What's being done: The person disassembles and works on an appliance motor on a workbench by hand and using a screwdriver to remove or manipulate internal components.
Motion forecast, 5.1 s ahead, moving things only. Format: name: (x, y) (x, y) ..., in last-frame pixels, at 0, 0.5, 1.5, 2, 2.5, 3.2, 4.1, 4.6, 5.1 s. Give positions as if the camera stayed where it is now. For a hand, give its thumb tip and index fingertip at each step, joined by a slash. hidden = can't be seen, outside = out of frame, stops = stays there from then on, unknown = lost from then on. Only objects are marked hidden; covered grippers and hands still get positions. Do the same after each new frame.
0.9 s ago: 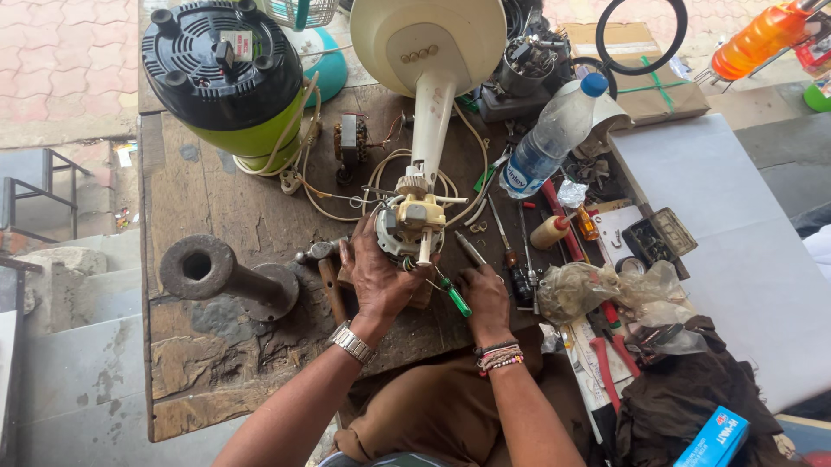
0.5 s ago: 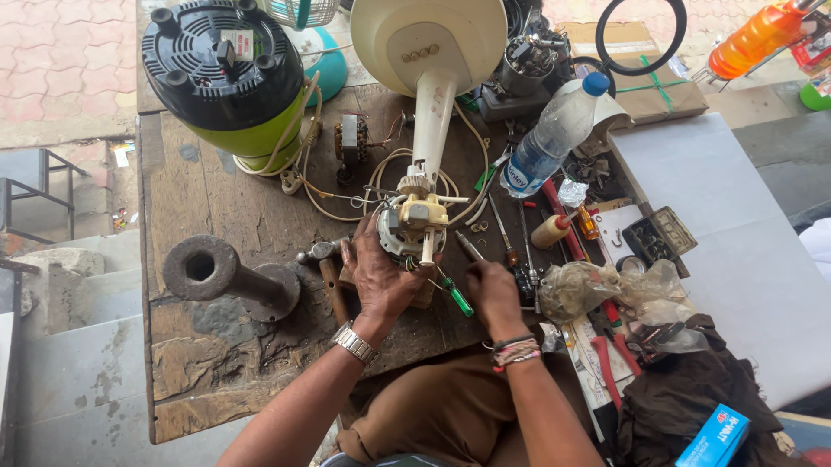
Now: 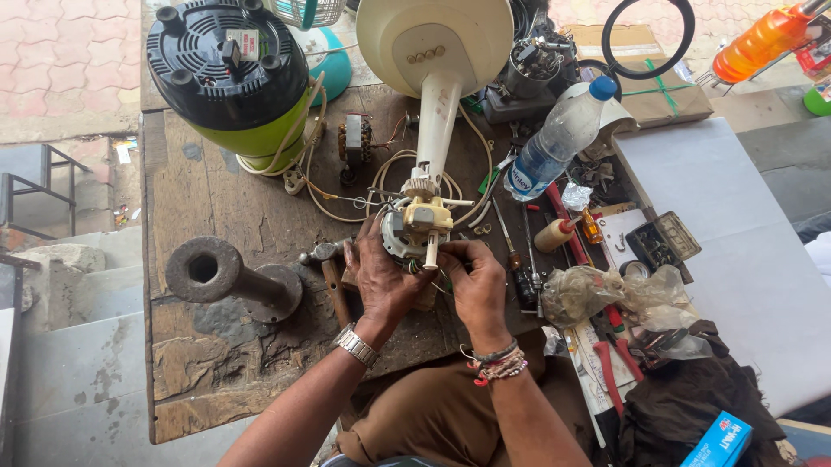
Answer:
right hand: (440, 255)/(444, 248) (436, 253)/(443, 248) (435, 258)/(439, 251) (434, 259)/(437, 250) (433, 259)/(442, 256) (460, 283)/(444, 261) (461, 291)/(446, 274) stops

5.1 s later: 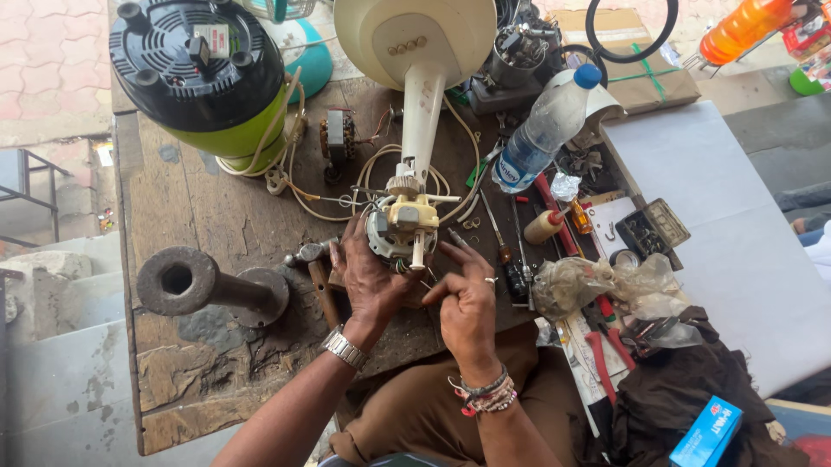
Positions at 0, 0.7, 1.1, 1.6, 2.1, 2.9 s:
right hand: (447, 288)/(430, 273) (435, 278)/(431, 258) (425, 261)/(430, 248) stops

